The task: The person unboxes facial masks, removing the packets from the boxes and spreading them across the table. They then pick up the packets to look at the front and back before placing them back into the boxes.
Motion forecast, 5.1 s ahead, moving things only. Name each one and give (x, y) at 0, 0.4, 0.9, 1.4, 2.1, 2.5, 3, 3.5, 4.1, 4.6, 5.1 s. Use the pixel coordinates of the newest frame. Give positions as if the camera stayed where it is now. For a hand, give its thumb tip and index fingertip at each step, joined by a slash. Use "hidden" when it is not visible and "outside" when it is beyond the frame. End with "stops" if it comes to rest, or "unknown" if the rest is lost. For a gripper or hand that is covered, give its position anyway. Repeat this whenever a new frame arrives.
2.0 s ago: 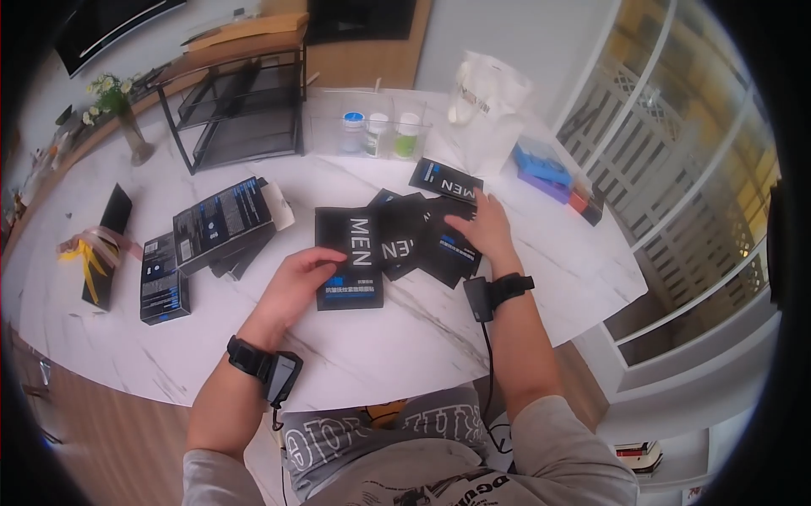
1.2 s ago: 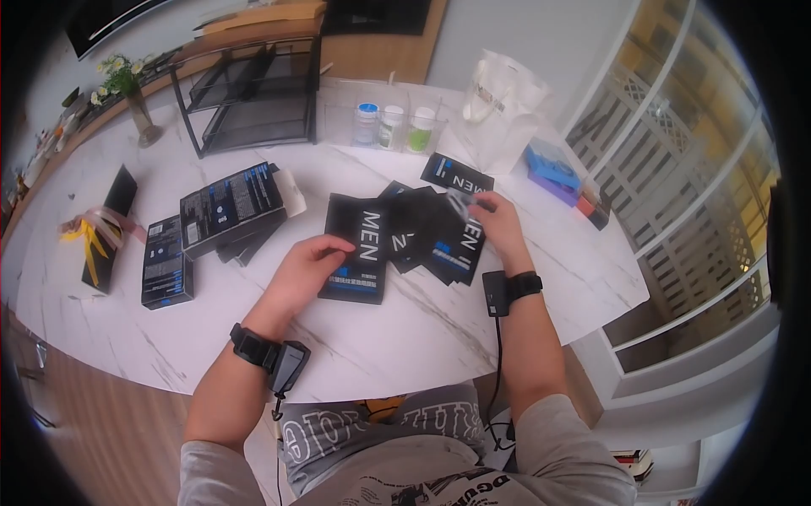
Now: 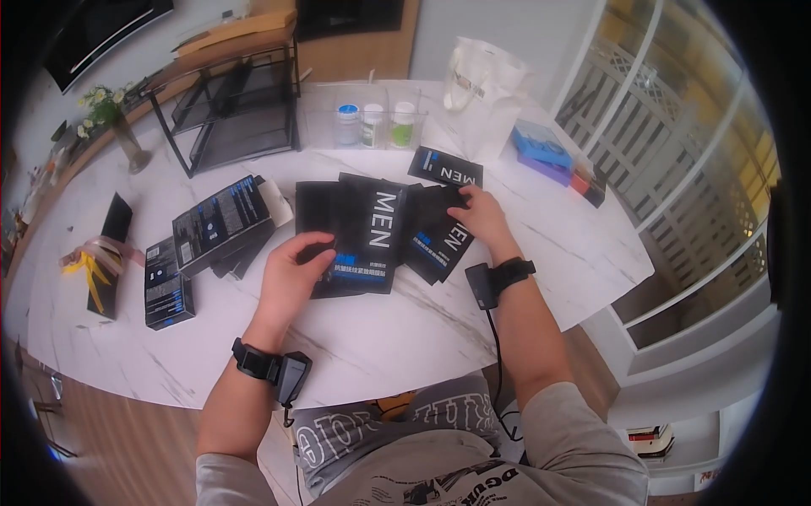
bunch of black MEN mask packets: (347, 238) (346, 236) (339, 233) (347, 238) (363, 220) (365, 214) (358, 210) (354, 204) (355, 200) stops
black MEN mask packet: (440, 237) (440, 237) (429, 235) (374, 252) hidden hidden hidden hidden hidden hidden hidden
left hand: (332, 254)/(332, 240) (331, 255)/(332, 241) (324, 253)/(333, 242) (339, 258)/(340, 242) (320, 244)/(315, 209) (335, 252)/(351, 250) (333, 254)/(341, 246) (323, 245)/(335, 235) stops
right hand: (446, 213)/(462, 192) (453, 210)/(465, 201) (434, 197)/(430, 186) (400, 217)/(398, 199) (378, 237)/(369, 212) (384, 233)/(378, 204) (382, 235)/(375, 209) (393, 222)/(387, 204) (394, 219)/(389, 207) (389, 230)/(382, 206) (382, 233)/(379, 212)

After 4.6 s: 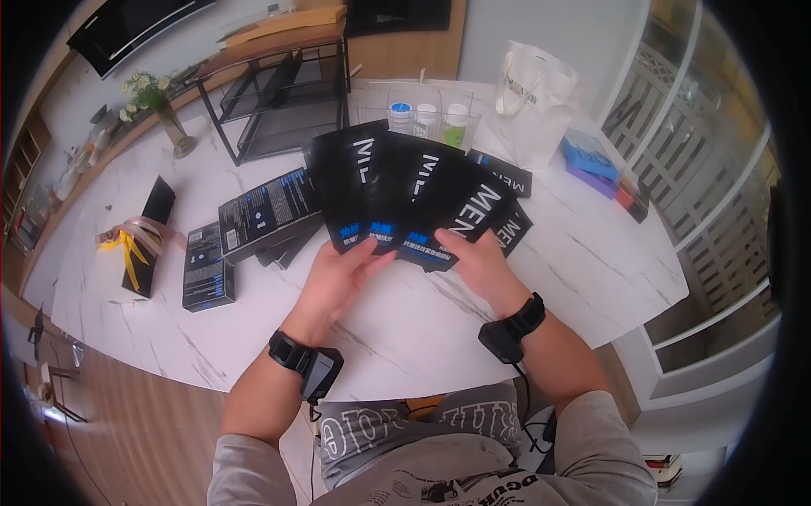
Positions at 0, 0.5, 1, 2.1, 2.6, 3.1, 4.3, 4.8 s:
bunch of black MEN mask packets: (403, 196) (403, 198) (408, 198) (411, 201) (409, 201) (406, 202) (431, 202) (411, 209)
left hand: (370, 238)/(381, 228) (373, 241)/(382, 232) (375, 244)/(381, 232) (380, 249)/(386, 242) (380, 251)/(384, 237) (382, 250)/(393, 236) (374, 239)/(376, 218) (383, 253)/(394, 243)
right hand: (441, 231)/(435, 208) (434, 234)/(432, 213) (438, 234)/(435, 213) (438, 234)/(437, 218) (439, 233)/(436, 222) (433, 239)/(429, 225) (445, 234)/(435, 212) (437, 234)/(430, 215)

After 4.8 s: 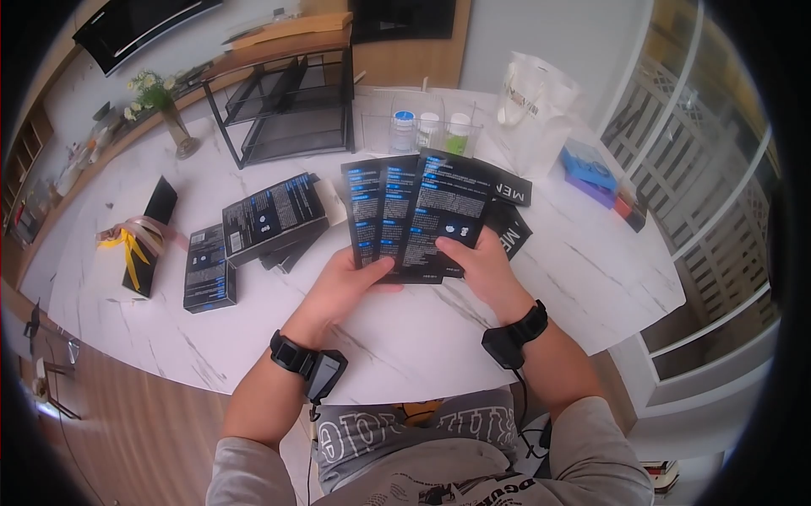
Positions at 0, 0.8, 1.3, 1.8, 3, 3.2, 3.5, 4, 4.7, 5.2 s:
right hand: (440, 241)/(434, 223) (433, 248)/(427, 232) (431, 249)/(428, 233) (431, 248)/(427, 235) (428, 253)/(422, 238) stops

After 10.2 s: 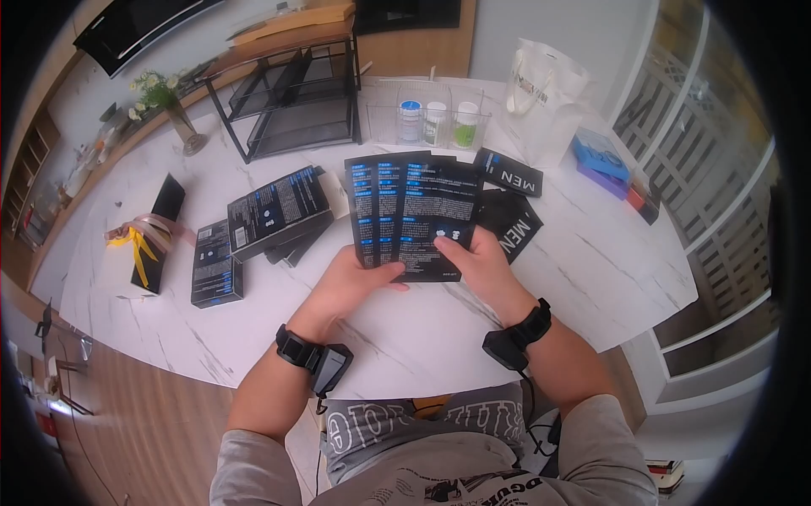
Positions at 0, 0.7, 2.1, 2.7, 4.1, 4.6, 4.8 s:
bunch of black MEN mask packets: (412, 216) (412, 216) (432, 206) (424, 213) (422, 210) (421, 201) (418, 202)
left hand: (400, 266)/(409, 249) (395, 256)/(403, 251) (367, 233)/(360, 210) (396, 258)/(407, 241) (391, 256)/(399, 234) (382, 247)/(389, 225) (383, 247)/(390, 226)
right hand: (439, 239)/(432, 231) (438, 240)/(431, 228) (454, 231)/(442, 221) (451, 235)/(438, 221) (452, 235)/(446, 217) (460, 227)/(454, 211) (460, 224)/(450, 216)

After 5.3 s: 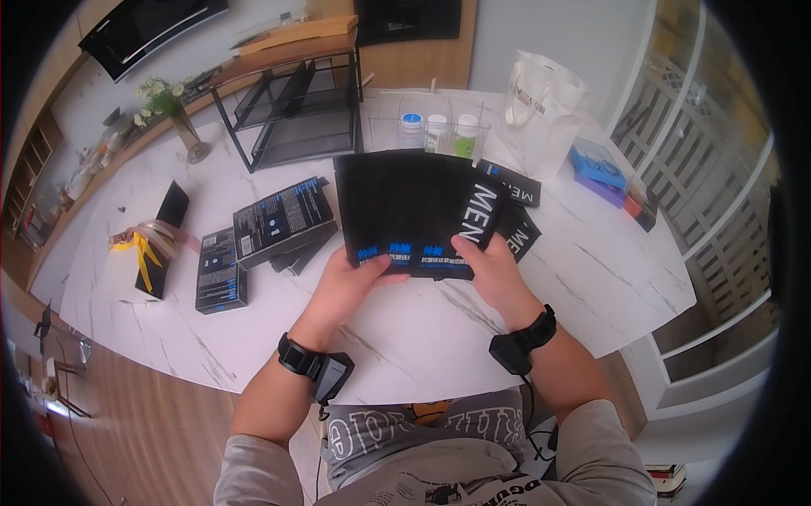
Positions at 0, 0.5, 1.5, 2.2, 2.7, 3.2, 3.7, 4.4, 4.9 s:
bunch of black MEN mask packets: (417, 213) (418, 213) (417, 213) (419, 223) (407, 219) (436, 222) (429, 238) (417, 227) (415, 241)
left hand: (385, 256)/(391, 237) (385, 257)/(391, 238) (386, 259)/(392, 239) (395, 265)/(403, 246) (394, 261)/(400, 239) (414, 287)/(414, 239) (401, 270)/(418, 261) (390, 259)/(397, 247) (386, 250)/(372, 205)
right hand: (455, 239)/(448, 227) (456, 238)/(448, 228) (455, 238)/(449, 228) (441, 251)/(436, 239) (448, 242)/(463, 223) (436, 249)/(433, 228) (439, 250)/(427, 240) (448, 239)/(438, 230) (444, 242)/(454, 203)

